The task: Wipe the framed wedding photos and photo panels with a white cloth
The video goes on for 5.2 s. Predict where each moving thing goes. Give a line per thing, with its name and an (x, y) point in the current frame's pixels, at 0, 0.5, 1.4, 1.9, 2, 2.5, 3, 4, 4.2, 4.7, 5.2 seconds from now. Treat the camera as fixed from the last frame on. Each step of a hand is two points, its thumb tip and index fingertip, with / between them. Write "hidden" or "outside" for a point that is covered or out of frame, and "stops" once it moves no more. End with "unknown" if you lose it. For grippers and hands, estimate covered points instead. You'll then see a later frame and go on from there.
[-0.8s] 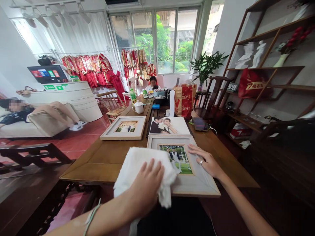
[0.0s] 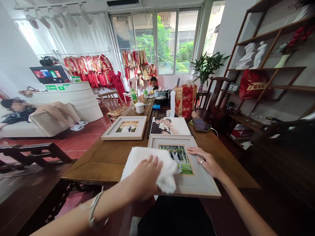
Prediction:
white cloth: (150, 168) (157, 144) (159, 147) (165, 189) (168, 195) (168, 141) (193, 195) (181, 182) (162, 163) (179, 139) (151, 143)
left hand: (152, 184)/(163, 164) (159, 155)/(166, 139) (162, 159)/(169, 142) (166, 210)/(178, 177) (170, 227)/(184, 185) (171, 152)/(178, 137) (197, 228)/(212, 193) (189, 205)/(196, 174) (171, 177)/(174, 154) (180, 150)/(191, 138) (155, 156)/(163, 142)

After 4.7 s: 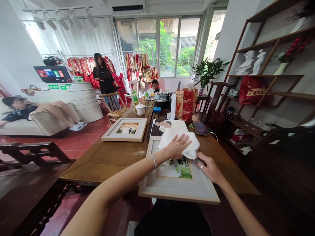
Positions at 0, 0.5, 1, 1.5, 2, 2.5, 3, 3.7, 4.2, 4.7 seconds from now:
white cloth: (179, 142) (151, 145) (165, 182) (160, 147) (158, 169) (156, 156) (161, 154) (186, 191) (156, 154) (155, 164)
left hand: (179, 153)/(191, 142) (154, 158)/(163, 144) (167, 200)/(181, 172) (162, 160)/(171, 145) (158, 186)/(172, 163) (158, 174)/(167, 155) (165, 170)/(172, 150) (192, 220)/(203, 188) (156, 168)/(166, 153) (153, 179)/(165, 159)

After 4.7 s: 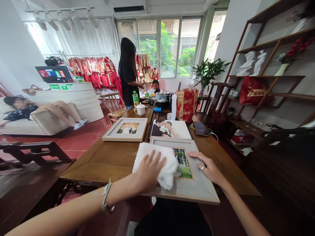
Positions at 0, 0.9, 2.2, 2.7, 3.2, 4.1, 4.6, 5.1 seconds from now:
white cloth: (156, 164) (154, 140) (156, 191) (157, 145) (164, 195) (153, 153) (154, 163) (153, 176)
left hand: (153, 179)/(165, 159) (155, 151)/(169, 144) (149, 219)/(165, 186) (157, 156)/(163, 140) (158, 230)/(174, 189) (149, 165)/(162, 151) (151, 178)/(163, 158) (149, 196)/(163, 171)

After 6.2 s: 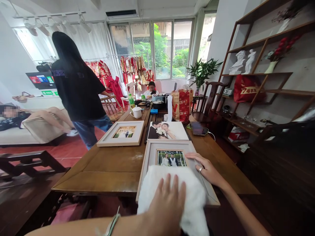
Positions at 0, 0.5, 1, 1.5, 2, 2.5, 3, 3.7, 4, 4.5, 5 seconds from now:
white cloth: (173, 195) (176, 142) (188, 193) (156, 147) (157, 186) (151, 151) (152, 184) (169, 196) (162, 167) stops
left hand: (176, 209)/(184, 185) (175, 150)/(190, 144) (186, 220)/(205, 200) (158, 158)/(165, 143) (156, 211)/(165, 176) (152, 162)/(157, 146) (153, 205)/(159, 173) (169, 221)/(182, 186) (166, 185)/(174, 162) (157, 178)/(166, 164) (162, 180)/(165, 158)

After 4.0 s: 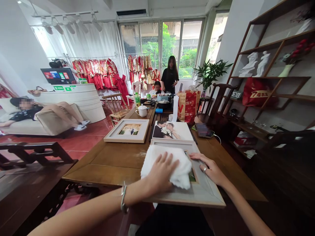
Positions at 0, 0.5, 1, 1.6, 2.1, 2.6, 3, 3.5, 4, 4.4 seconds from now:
white cloth: (167, 165) (167, 162) (166, 163) (169, 186) (192, 189) (166, 148) (181, 140) (154, 146) (168, 161) (177, 142)
left hand: (171, 184)/(179, 162) (162, 175)/(172, 162) (166, 178)/(170, 157) (168, 204)/(181, 179) (189, 204)/(215, 197) (169, 158)/(181, 147) (184, 150)/(197, 148) (153, 157)/(168, 152) (169, 173)/(185, 165) (175, 150)/(188, 148)

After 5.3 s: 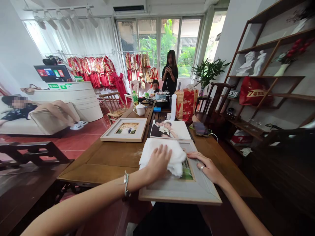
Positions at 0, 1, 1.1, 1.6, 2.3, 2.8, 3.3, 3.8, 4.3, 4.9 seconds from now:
white cloth: (162, 156) (161, 144) (161, 146) (170, 190) (187, 192) (157, 150) (170, 191) (169, 159) (176, 139) (171, 194)
left hand: (166, 169)/(173, 152) (161, 155)/(167, 139) (161, 158)/(166, 143) (175, 209)/(179, 178) (191, 218)/(202, 184) (159, 163)/(166, 149) (171, 224)/(185, 187) (171, 171)/(184, 161) (177, 147)/(188, 147) (173, 212)/(191, 190)

